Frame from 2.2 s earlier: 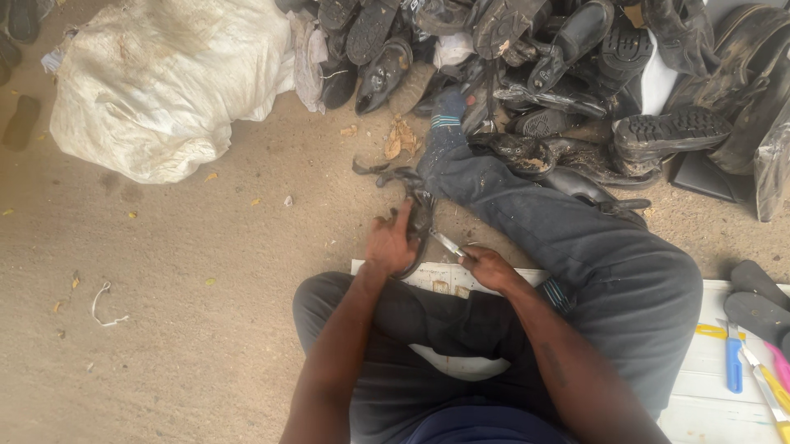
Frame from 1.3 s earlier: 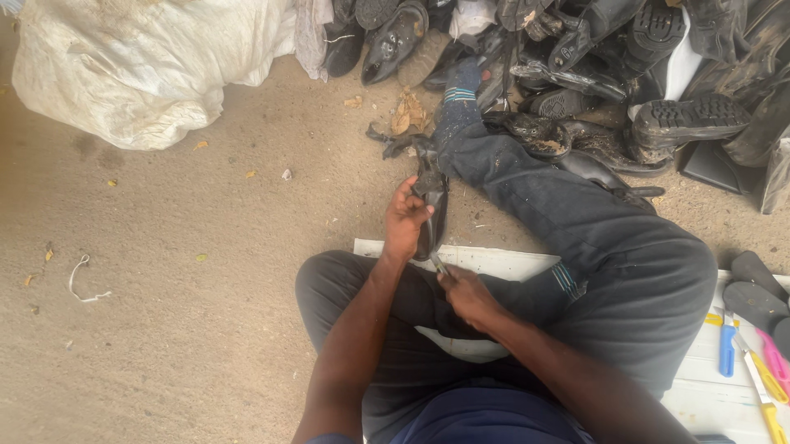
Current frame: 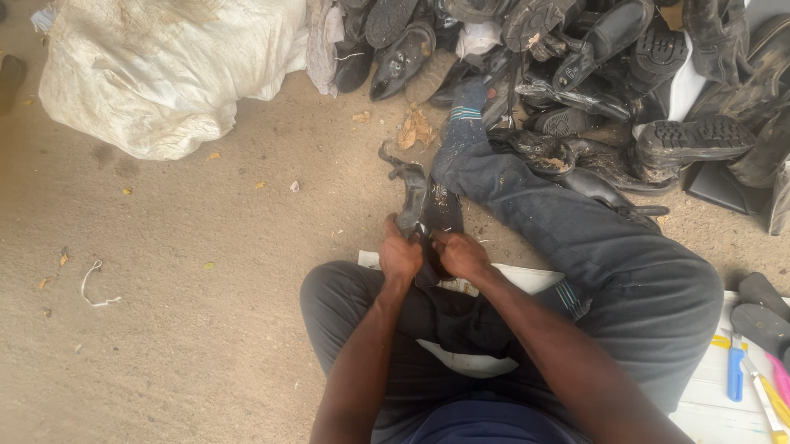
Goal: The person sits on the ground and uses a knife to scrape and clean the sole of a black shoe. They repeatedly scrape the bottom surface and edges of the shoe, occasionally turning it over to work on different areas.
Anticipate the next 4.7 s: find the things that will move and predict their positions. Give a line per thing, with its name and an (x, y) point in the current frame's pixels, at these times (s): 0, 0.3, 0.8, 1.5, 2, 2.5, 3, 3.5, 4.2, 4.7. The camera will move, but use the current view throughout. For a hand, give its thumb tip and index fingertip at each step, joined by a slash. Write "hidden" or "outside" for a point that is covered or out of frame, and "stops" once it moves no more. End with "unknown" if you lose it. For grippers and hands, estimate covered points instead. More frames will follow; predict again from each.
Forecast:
knife with steel blade: (431, 237) (444, 257) (465, 270) (461, 240) (468, 251) (463, 251) (460, 233) (484, 218) (458, 261) (471, 248)
black shoe sole with white stitching: (444, 222) (441, 227) (441, 227) (441, 227) (441, 227) (441, 227) (430, 226) (141, 65) hidden hidden
black leather shoe upper: (412, 201) (411, 229) (373, 264) (398, 204) (385, 212) outside hidden hidden hidden hidden
muddy black shoe with stitched sole: (541, 152) (541, 152) (541, 152) (541, 152) (541, 152) (541, 152) (541, 152) (541, 152) (536, 151) (396, 199)
left hand: (416, 235)/(390, 214) (417, 256)/(390, 230) (377, 280)/(346, 268) (444, 250)/(407, 205) (389, 240)/(373, 214) (738, 285)/(765, 164) (415, 232)/(413, 242) (172, 144)/(171, 139) (509, 160)/(499, 142) (403, 211)/(383, 200)
right hand: (435, 245)/(432, 235) (453, 265)/(446, 255) (490, 289)/(484, 273) (473, 253)/(471, 240) (479, 262)/(477, 250) (481, 268)/(477, 256) (476, 249)/(475, 236) (496, 239)/(497, 221) (459, 265)/(455, 260) (482, 261)/(479, 252)

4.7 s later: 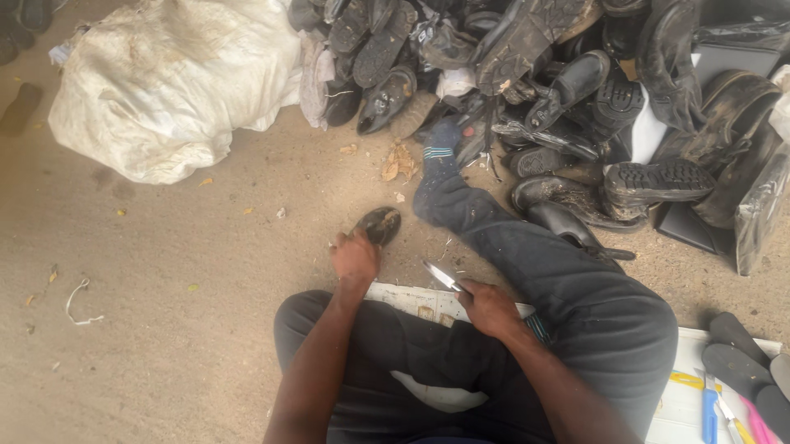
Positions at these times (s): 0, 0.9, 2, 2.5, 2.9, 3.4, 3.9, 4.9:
knife with steel blade: (447, 280) (420, 254) (417, 263) (416, 267) (414, 263) (410, 292) (435, 299) (442, 297)
muddy black shoe with stitched sole: (373, 231) (403, 231) (399, 231) (402, 231) (402, 233) (408, 236) (424, 245) (435, 249)
left hand: (382, 241)/(364, 230) (401, 254)/(403, 247) (395, 248)/(393, 243) (394, 249)/(391, 243) (394, 250)/(392, 243) (404, 252)/(398, 247) (426, 258)/(426, 256) (419, 251)/(423, 249)
right hand: (456, 294)/(455, 284) (436, 275)/(432, 254) (427, 296)/(429, 261) (427, 298)/(431, 272) (419, 275)/(417, 269) (410, 297)/(410, 291) (434, 316)/(437, 309) (436, 321)/(442, 309)

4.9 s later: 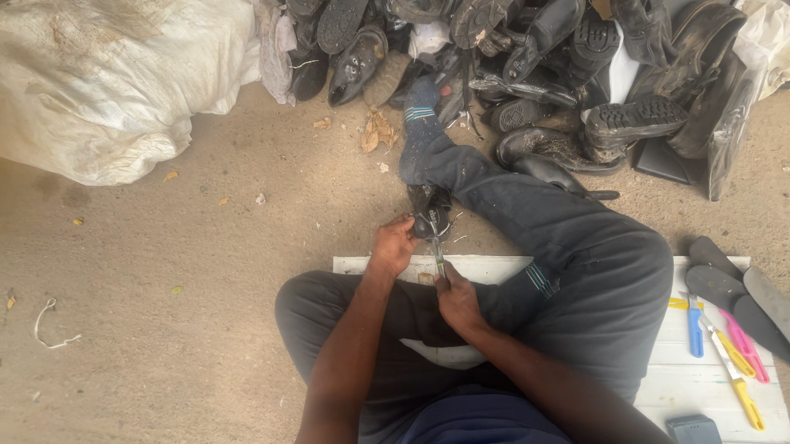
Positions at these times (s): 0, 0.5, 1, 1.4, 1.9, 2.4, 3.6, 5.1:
knife with steel blade: (439, 259) (440, 271) (450, 256) (435, 234) (446, 230) (432, 218) (436, 228) (430, 270)
muddy black shoe with stitched sole: (428, 212) (429, 215) (376, 226) (376, 223) (373, 227) (374, 227) (400, 221) (399, 226)
left hand: (411, 218)/(414, 215) (413, 241)/(428, 231) (416, 220)/(417, 212) (413, 204)/(414, 202) (413, 205)/(412, 200) (413, 210)/(413, 205) (415, 201)/(408, 198) (385, 198)/(386, 192)
right hand: (437, 283)/(441, 271) (441, 286)/(435, 281) (455, 275)/(451, 276) (440, 248)/(439, 251) (457, 248)/(458, 234) (437, 227)/(435, 218) (439, 236)/(437, 222) (436, 281)/(434, 271)

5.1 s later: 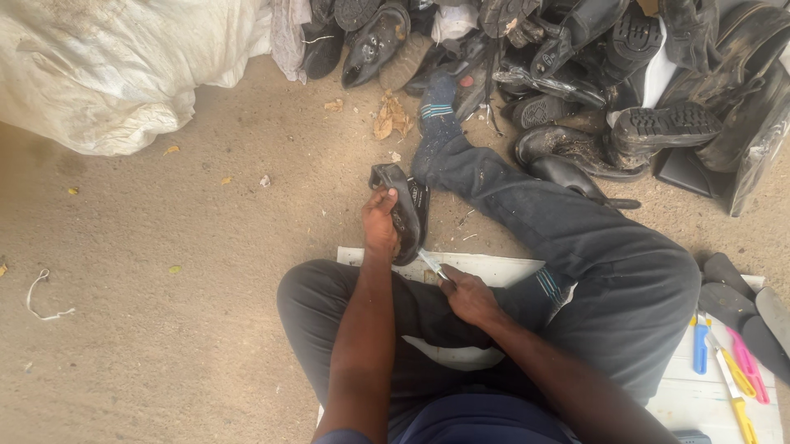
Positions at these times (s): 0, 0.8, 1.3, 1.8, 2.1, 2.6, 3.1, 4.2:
knife with steel blade: (436, 266) (438, 296) (420, 303) (417, 190) (424, 188) (430, 192) (435, 195) (432, 226)
muddy black shoe with stitched sole: (407, 220) (419, 224) (418, 223) (408, 230) (413, 227) (417, 223) (423, 208) (424, 210)
black leather shoe upper with strap: (394, 201) (397, 208) (389, 212) (372, 223) (382, 221) (368, 226) (377, 208) (379, 221)
left hand: (395, 190)/(396, 183) (390, 189)/(395, 188) (363, 193)/(388, 189) (375, 218)/(348, 218) (385, 210)/(392, 196) (410, 212)/(392, 206) (400, 204)/(383, 192) (400, 211)/(390, 206)
right hand: (441, 279)/(439, 267) (441, 307)/(442, 293) (429, 315)/(430, 306) (424, 223)/(434, 202) (425, 219)/(432, 198) (749, 137)/(756, 132) (454, 218)/(455, 202) (438, 233)/(433, 219)

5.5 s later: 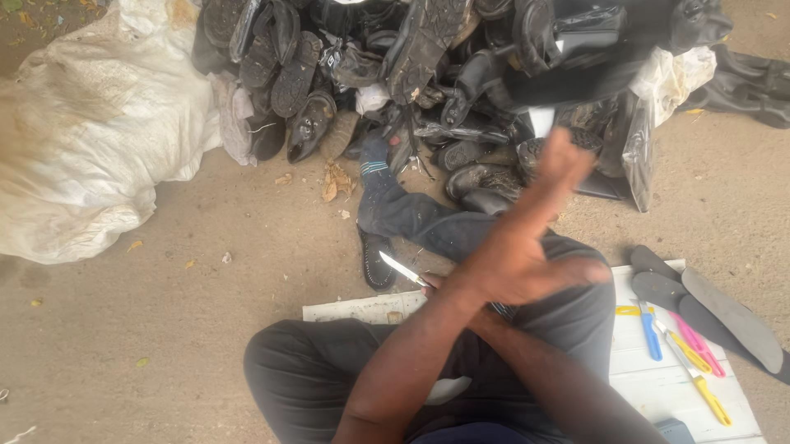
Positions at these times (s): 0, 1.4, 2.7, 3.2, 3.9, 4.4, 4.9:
knife with steel blade: (407, 273) (404, 266) (413, 275) (359, 258) (390, 279) (374, 275) (374, 279)
dusty black strap shoe: (310, 126) (310, 126) (349, 240) stops
left hand: (525, 235)/(511, 172) (287, 155)/(273, 151) (356, 262)/(347, 255) (353, 266)/(354, 263) (344, 264)/(342, 258) stops
right hand: (426, 288)/(425, 280) (419, 285)/(417, 273) (423, 290)/(420, 270) (371, 270)/(367, 256) (402, 296)/(399, 279) (386, 290)/(383, 272) (386, 294)/(384, 276)

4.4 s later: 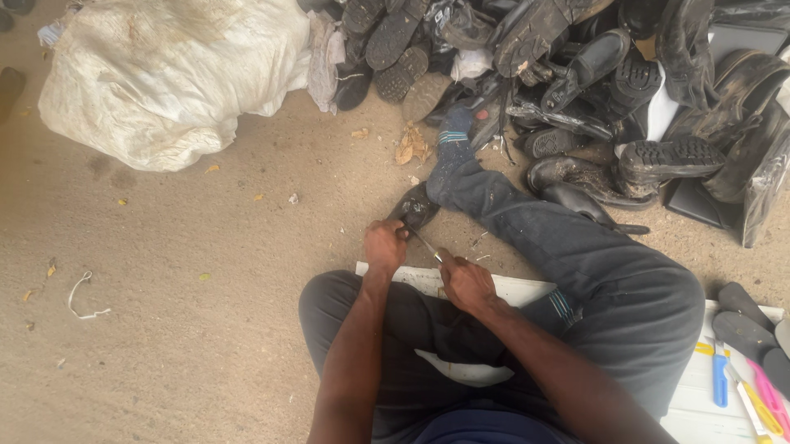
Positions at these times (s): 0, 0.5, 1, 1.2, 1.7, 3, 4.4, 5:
knife with steel blade: (432, 249) (431, 254) (431, 253) (425, 251) (443, 272) (467, 278) (460, 235) (447, 247)
dusty black strap shoe: (412, 211) (412, 213) (415, 213) (417, 214) (430, 225) (460, 239) (409, 241) (405, 241)
left hand: (403, 231)/(401, 223) (403, 231)/(399, 225) (406, 233)/(403, 227) (410, 235)/(405, 228) (437, 245)/(435, 241) (457, 230)/(456, 228) (443, 225)/(443, 220) (435, 223)/(436, 220)
right hand: (441, 267)/(441, 248) (441, 271)/(441, 253) (442, 265)/(438, 260) (431, 260)/(426, 257) (445, 282)/(438, 281) (463, 290)/(456, 289) (464, 244)/(462, 246) (454, 261)/(455, 269)

